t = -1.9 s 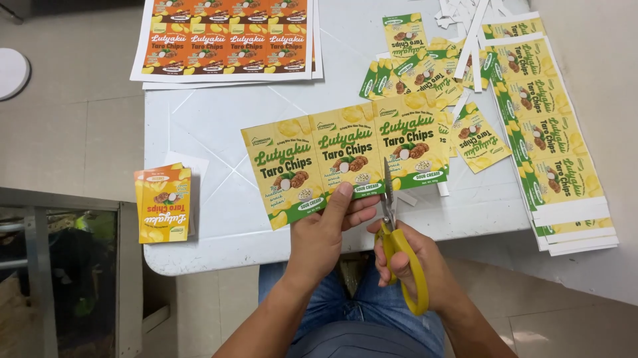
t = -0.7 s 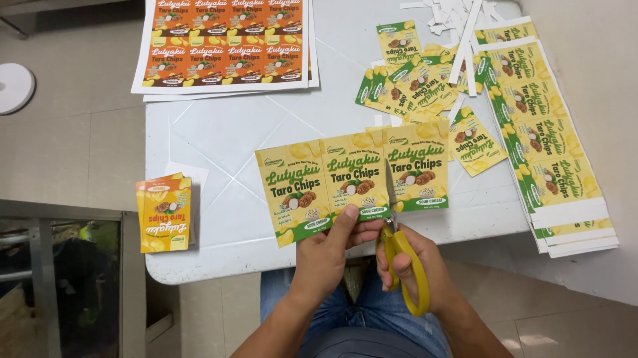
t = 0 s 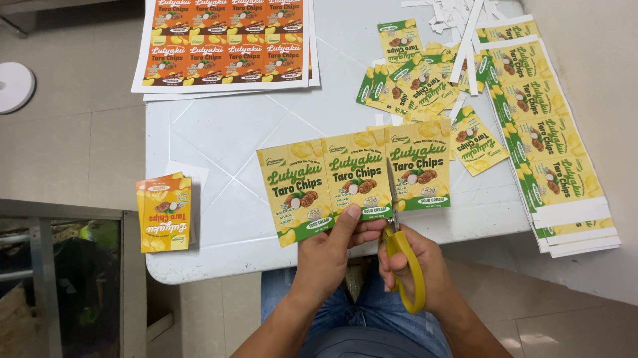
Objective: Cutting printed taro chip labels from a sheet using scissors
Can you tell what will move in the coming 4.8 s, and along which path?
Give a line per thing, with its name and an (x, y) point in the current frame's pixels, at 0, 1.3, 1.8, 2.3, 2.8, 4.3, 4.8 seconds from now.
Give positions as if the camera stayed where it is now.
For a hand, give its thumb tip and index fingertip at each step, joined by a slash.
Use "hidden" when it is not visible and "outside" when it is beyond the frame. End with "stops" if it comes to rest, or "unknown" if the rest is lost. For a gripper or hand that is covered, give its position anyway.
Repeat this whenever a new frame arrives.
yellow-handled scissors: (396, 236) (400, 221) (410, 206) (398, 249) (384, 245) (385, 241) (389, 236)
yellow-green taro chips label: (297, 191) (306, 200) (314, 207) (289, 150) (335, 159) (335, 163) (348, 175)
yellow-green taro chips label: (358, 178) (362, 188) (368, 203) (355, 127) (402, 144) (400, 145) (410, 160)
yellow-green taro chips label: (419, 167) (418, 175) (464, 109) stops
left hand: (357, 207)/(373, 218) (362, 218)/(377, 228) (361, 235)/(361, 220) (303, 181)/(309, 171) (340, 191)/(344, 179) (343, 193)/(347, 185) (351, 204)/(357, 193)
right hand: (396, 259)/(374, 248) (402, 240)/(381, 241) (378, 228)/(388, 221) (410, 280)/(368, 243) (389, 270)/(359, 245) (374, 262)/(365, 244) (388, 263)/(366, 248)

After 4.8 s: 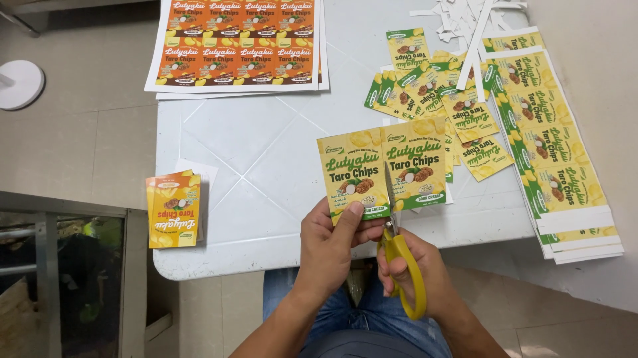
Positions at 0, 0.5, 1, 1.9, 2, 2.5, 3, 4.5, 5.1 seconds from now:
yellow-handled scissors: (395, 237) (397, 236) (396, 233) (392, 217) (391, 214) (449, 247) (571, 312) (616, 319) outside
yellow-green taro chips label: (355, 176) (359, 184) (360, 187) (354, 188) (355, 187) (390, 129) (473, 110) stops
yellow-green taro chips label: (415, 164) (418, 175) (418, 178) (404, 176) (440, 154) stops
strip of four yellow-green labels: (547, 138) (547, 138) (547, 138) (547, 138) (547, 138) (547, 138) (547, 138) (562, 157) (559, 219)
left hand: (358, 203)/(364, 194) (362, 210)/(370, 199) (364, 215)/(370, 202) (359, 214)/(366, 210) (357, 209)/(364, 206) (398, 140)/(395, 153) (524, 238)/(520, 213) (558, 225)/(527, 199) (549, 232)/(540, 228)
right hand: (394, 262)/(372, 248) (400, 260)/(370, 239) (396, 257)/(372, 240) (387, 230)/(373, 236) (379, 223)/(380, 243) (468, 268)/(418, 248) (589, 343)/(526, 297) (602, 314)/(578, 300) (584, 328)/(608, 324)

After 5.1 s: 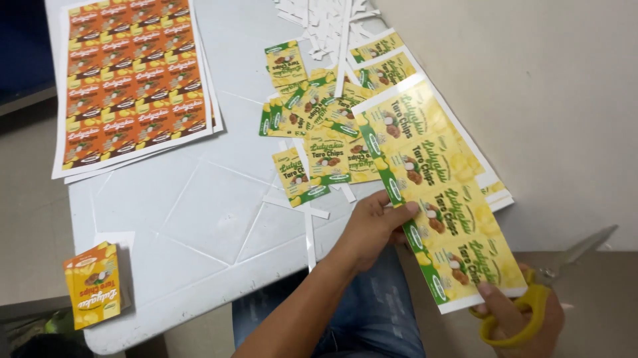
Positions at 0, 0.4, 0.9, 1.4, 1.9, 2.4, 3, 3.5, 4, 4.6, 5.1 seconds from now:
yellow-handled scissors: (538, 283) (437, 217) (313, 246) (301, 245) (302, 242) (301, 241) (302, 241) stops
strip of four yellow-green labels: (435, 189) (296, 200) (192, 212) (180, 225) (186, 230) stops
thin white paper offcut: hidden hidden (298, 158) (282, 160) (290, 167) (288, 168) (288, 169) (286, 169) (286, 170) (285, 169) (287, 174)
left hand: (415, 205)/(416, 202) (297, 219)/(305, 211) (210, 219)/(215, 207) (198, 232)/(192, 212) (206, 240)/(204, 220) (205, 241)/(201, 221) (207, 243)/(202, 222) (212, 243)/(223, 244) (211, 241)/(224, 239) (211, 242)/(224, 240) (213, 243)/(231, 248)
right hand: (485, 281)/(508, 271) (416, 241)/(413, 219) (314, 269)/(301, 248) (300, 269)/(289, 247) (301, 268)/(290, 243) (300, 268)/(289, 244) (300, 267)/(290, 243) (300, 266)/(293, 246) (300, 264)/(294, 248) stops

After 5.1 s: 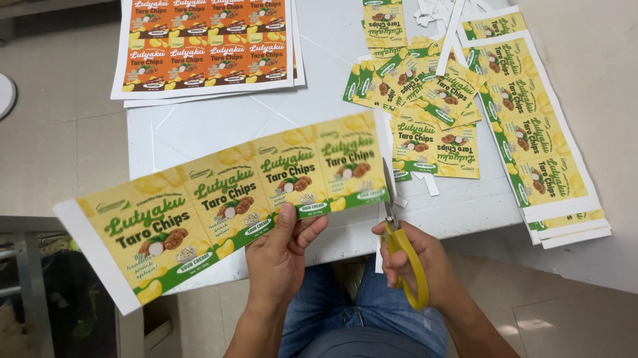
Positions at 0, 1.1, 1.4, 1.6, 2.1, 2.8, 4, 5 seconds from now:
yellow-handled scissors: (395, 230) (398, 226) (397, 225) (401, 224) (399, 222) (389, 215) (430, 200) (472, 189)
strip of four yellow-green labels: (259, 191) (269, 203) (270, 204) (273, 210) (272, 210) (261, 207) (292, 201) (320, 214)
thin white paper offcut: (385, 151) (395, 165) (396, 165) (401, 176) (399, 176) (376, 80) stops
left hand: (290, 208)/(307, 216) (295, 221)/(307, 219) (296, 223)/(309, 223) (297, 228)/(291, 209) (296, 230)/(294, 212) (287, 227)/(290, 245) (283, 226)/(291, 248) (222, 263)/(210, 215)
right hand: (395, 256)/(372, 235) (393, 253)/(372, 231) (395, 253)/(371, 235) (399, 251)/(380, 243) (393, 249)/(376, 237) (380, 237)/(385, 243) (392, 225)/(406, 202) (433, 227)/(445, 205)

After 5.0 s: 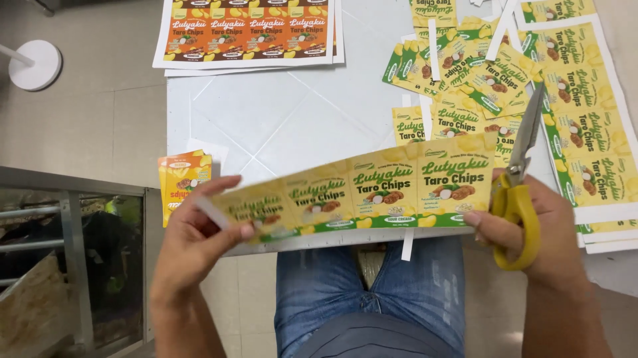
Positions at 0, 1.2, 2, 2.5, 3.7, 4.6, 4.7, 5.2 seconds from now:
yellow-handled scissors: (515, 182) (436, 251) (432, 261) (432, 265) stops
strip of four yellow-green labels: (351, 194) (361, 175) (365, 186) (360, 190) (361, 199) (366, 203) stops
left hand: (252, 233)/(243, 186) (324, 174)/(329, 182) (321, 194)/(322, 202) (322, 194)/(320, 210) (326, 198)/(325, 214) (332, 202)/(331, 219) (334, 200)/(330, 220) (347, 199)/(350, 182)
right hand: (468, 218)/(483, 196) (445, 292)/(400, 242) (426, 289)/(399, 261) (411, 290)/(397, 255) (403, 291)/(396, 250) (402, 291)/(398, 246) (403, 289)/(398, 245) (401, 284)/(393, 249)

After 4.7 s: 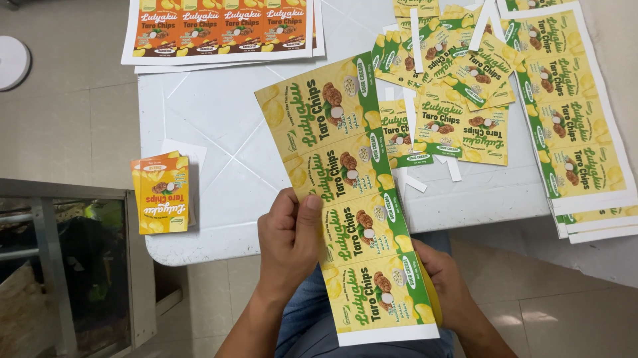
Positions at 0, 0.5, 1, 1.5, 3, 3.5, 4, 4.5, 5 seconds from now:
strip of four yellow-green labels: (350, 201) (351, 204) (351, 204) (356, 214) (362, 224) (365, 228) (368, 234) (368, 234) (371, 239)
left hand: (316, 199)/(313, 219) (330, 197)/(332, 179) (332, 198)/(333, 181) (337, 205)/(341, 187) (343, 215)/(347, 197) (345, 220)/(351, 200) (348, 224)/(354, 204) (349, 226)/(355, 204) (351, 230)/(356, 215)

